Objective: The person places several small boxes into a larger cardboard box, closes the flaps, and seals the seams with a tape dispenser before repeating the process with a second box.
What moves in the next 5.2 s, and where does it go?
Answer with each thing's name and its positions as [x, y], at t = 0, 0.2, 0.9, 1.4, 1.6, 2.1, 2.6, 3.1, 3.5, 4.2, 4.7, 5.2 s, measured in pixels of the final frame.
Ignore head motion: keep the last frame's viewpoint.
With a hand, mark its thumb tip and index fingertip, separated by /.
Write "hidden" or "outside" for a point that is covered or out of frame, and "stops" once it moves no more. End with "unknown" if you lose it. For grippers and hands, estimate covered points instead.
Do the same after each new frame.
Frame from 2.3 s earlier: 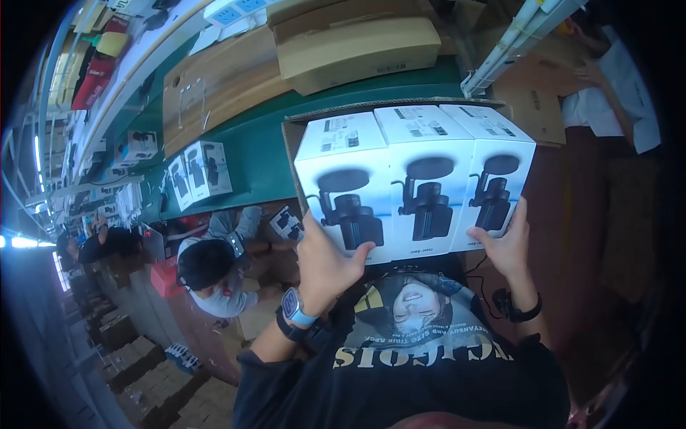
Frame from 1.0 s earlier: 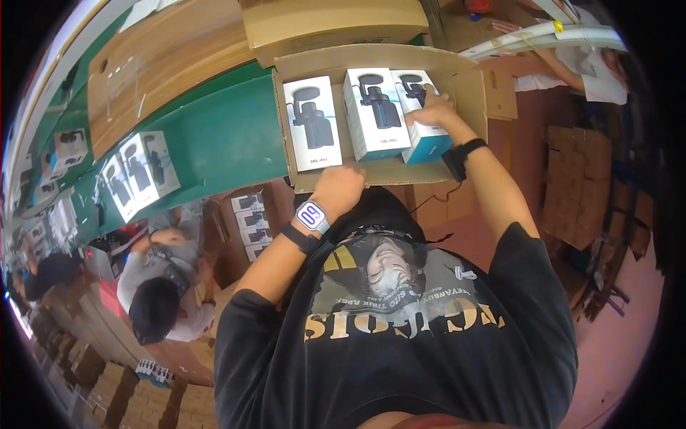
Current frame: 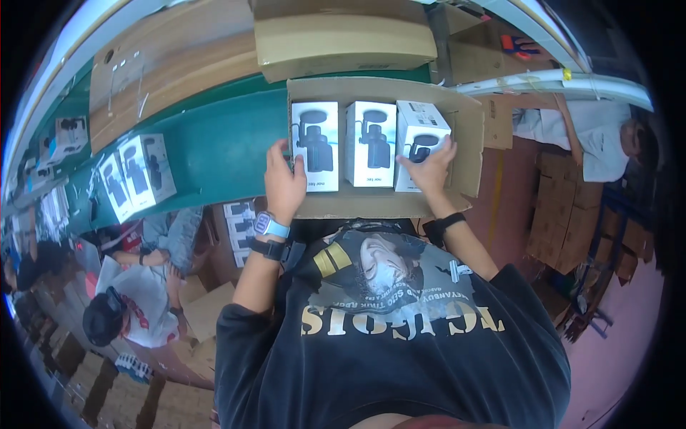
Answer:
white microphone box: [372, 144] [372, 144] [375, 145] [355, 143] [348, 149] stops
white microphone box: [421, 144] [421, 145] [408, 149] [396, 143] [398, 144] stops
white microphone box: [146, 169] [146, 169] [146, 169] [146, 169] [146, 169] [151, 161] [348, 193] [432, 143] [433, 149] [444, 152] stops
brown cardboard carton: [381, 148] [383, 149] [386, 147] [378, 136] [385, 136] [388, 137] [445, 149] [381, 149] [369, 148] [362, 150] [363, 141] [378, 147]
left hand: [300, 156]/[285, 140] [300, 156]/[288, 138] [297, 156]/[287, 139] [303, 151]/[293, 138] [204, 145]/[197, 144] [172, 164]/[141, 158] [325, 225]/[283, 149] [422, 148]/[389, 119] [436, 167]/[409, 129] [235, 144]/[200, 146] [245, 174]/[242, 174] [280, 165]/[267, 159]
right hand: [406, 152]/[452, 135] [404, 158]/[451, 133] [399, 127]/[420, 125] [399, 135]/[392, 137] [415, 140]/[427, 128] [475, 170]/[481, 167] [479, 164]/[478, 150] [460, 205]/[473, 174] [448, 196]/[460, 167] [448, 167]/[458, 141] [470, 142]/[468, 132] [482, 147]/[485, 141]

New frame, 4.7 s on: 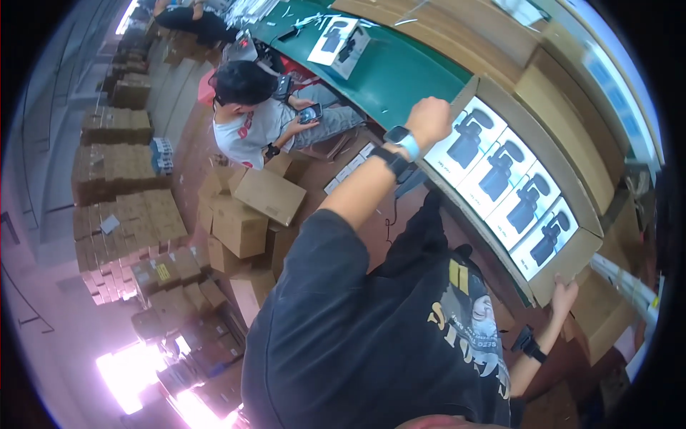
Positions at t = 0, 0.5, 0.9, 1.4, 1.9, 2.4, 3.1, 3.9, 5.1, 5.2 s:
brown cardboard carton: [511, 190] [518, 198] [520, 189] [504, 184] [492, 199] [489, 206] [496, 190] [494, 179] stops
blue and orange tape dispenser: [560, 293] [560, 293] [560, 293] [560, 293] [560, 293] [564, 314] [523, 177] [522, 183] [523, 173] [524, 173]
left hand: [443, 121]/[440, 120] [471, 135]/[466, 126] [462, 207]/[480, 198] [479, 173]/[491, 136] [464, 143]/[474, 123] [469, 117]/[445, 104] [478, 133]/[460, 110] [512, 193]/[512, 195] [506, 175]/[501, 173] [485, 147]/[479, 147]
right hand: [558, 273]/[563, 267] [563, 280]/[567, 281] [545, 245]/[550, 247] [532, 213]/[553, 201] [539, 323]/[543, 320] [546, 322]/[548, 322] [518, 213]/[528, 200] stops

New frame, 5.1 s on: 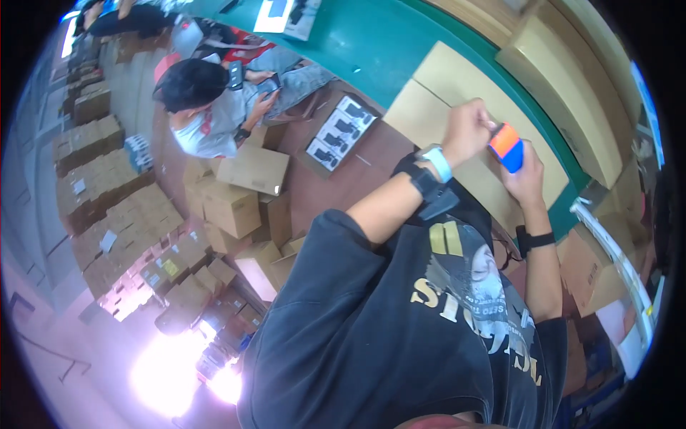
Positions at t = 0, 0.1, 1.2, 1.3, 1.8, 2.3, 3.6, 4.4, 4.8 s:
brown cardboard carton: [479, 134] [479, 134] [479, 134] [479, 134] [489, 130] [490, 135] [497, 170] [513, 175] [507, 170]
blue and orange tape dispenser: [507, 147] [508, 148] [474, 123] [479, 124] [485, 117] [486, 124] [563, 257] [558, 237] [551, 260]
left hand: [491, 126]/[485, 125] [466, 100]/[459, 102] [442, 72]/[431, 77] [446, 75]/[435, 80] [431, 79]/[430, 83] [438, 116]/[454, 71] [487, 169]/[513, 150] [543, 211]/[546, 198] [521, 227]/[516, 214]
right hand: [507, 159]/[516, 146] [510, 162]/[519, 149] [505, 146]/[513, 132] [507, 148]/[514, 135] [499, 154]/[507, 134] [495, 141]/[495, 108] [553, 246]/[561, 225] [537, 228]/[544, 213] [533, 251]/[539, 241]

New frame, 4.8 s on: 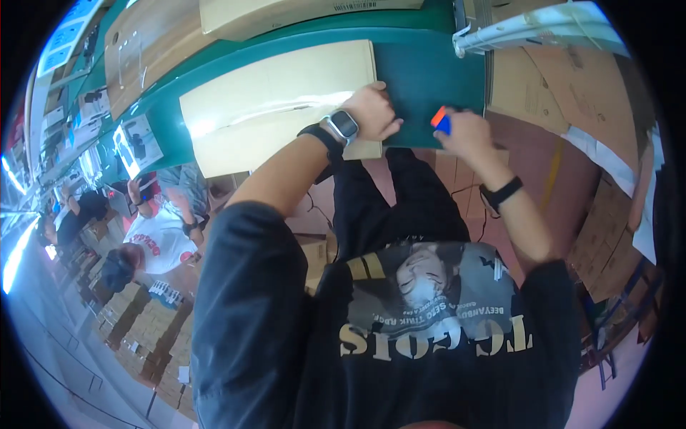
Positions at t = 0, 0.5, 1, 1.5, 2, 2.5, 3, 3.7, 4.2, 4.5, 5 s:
brown cardboard carton: [284, 107] [284, 103] [257, 157] [264, 149] [258, 159] [263, 169] [292, 200] [289, 204] [282, 221] [280, 218] [274, 229]
blue and orange tape dispenser: [442, 121] [396, 41] [381, 208] [358, 252] [371, 58] [350, 224] [413, 137] [414, 222] [400, 229] [416, 267] [412, 204]
left hand: [395, 124]/[375, 119] [364, 154]/[374, 124] [343, 187]/[349, 160] [371, 185]/[372, 171] [305, 234]/[312, 225] [209, 149]/[203, 160] [342, 144]/[298, 118] [330, 148]/[291, 125] [373, 231]/[399, 221] [372, 240]/[393, 228] [350, 171]/[341, 128]
right hand: [452, 129]/[451, 113] [382, 27]/[382, 23] [378, 209]/[392, 193] [355, 252]/[362, 238] [392, 69]/[377, 51] [361, 229]/[348, 201] [421, 138]/[413, 98] [412, 229]/[420, 199] [390, 259]/[400, 243] [412, 267]/[417, 255] [420, 212]/[415, 187]

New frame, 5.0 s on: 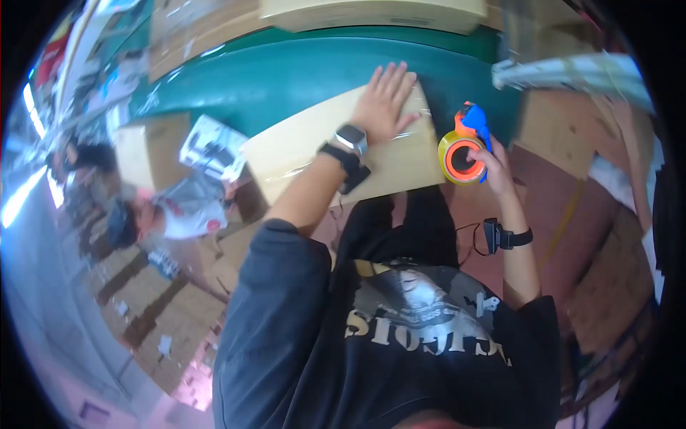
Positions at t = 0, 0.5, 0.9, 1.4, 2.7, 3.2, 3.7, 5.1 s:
brown cardboard carton: [343, 150] [338, 162] [403, 236] [437, 245] outside outside outside hidden
blue and orange tape dispenser: [465, 147] [425, 151] [457, 251] [462, 267] hidden [440, 109] [444, 97] [307, 182]
brown cardboard carton: [284, 165] [284, 165] [284, 165] [284, 165] [284, 165] [284, 165] [284, 165] [219, 181]
left hand: [416, 111]/[413, 74] [266, 159]/[261, 166] [348, 174]/[336, 170] [389, 188]/[372, 177] outside [321, 262]/[317, 262] [308, 244]/[308, 242] [198, 207]/[201, 209]
right hand: [472, 151]/[466, 135] [427, 157]/[432, 135] [453, 260]/[457, 250] [463, 279]/[465, 265] outside [439, 115]/[442, 114] [436, 105]/[446, 103] [241, 181]/[247, 185]

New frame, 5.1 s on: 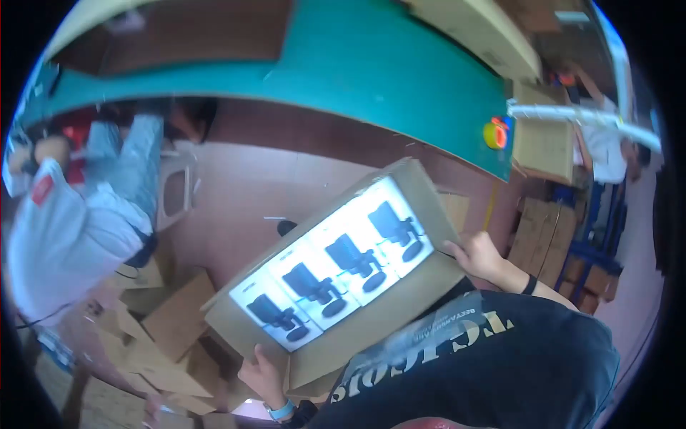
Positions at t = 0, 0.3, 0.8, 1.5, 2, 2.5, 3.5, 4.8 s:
blue and orange tape dispenser: [497, 132] [497, 132] [497, 132] [497, 132] [497, 132] [437, 249] [388, 299] [352, 315]
brown cardboard carton: [334, 268] [365, 334] [361, 346] [379, 337] [381, 339] [328, 288] [385, 322] [374, 299]
left hand: [253, 342]/[253, 345] [261, 374]/[254, 365] [318, 396]/[306, 367] [338, 398]/[344, 376] [323, 368]/[282, 404] [239, 315]/[192, 320] [300, 334]/[252, 352] [268, 340]/[233, 308]
right hand: [448, 245]/[459, 248] [458, 303]/[458, 300] [414, 353]/[425, 309] [419, 310]/[426, 294] [415, 331]/[423, 304] [442, 254]/[445, 244] [411, 323]/[413, 313] [374, 327]/[357, 309]

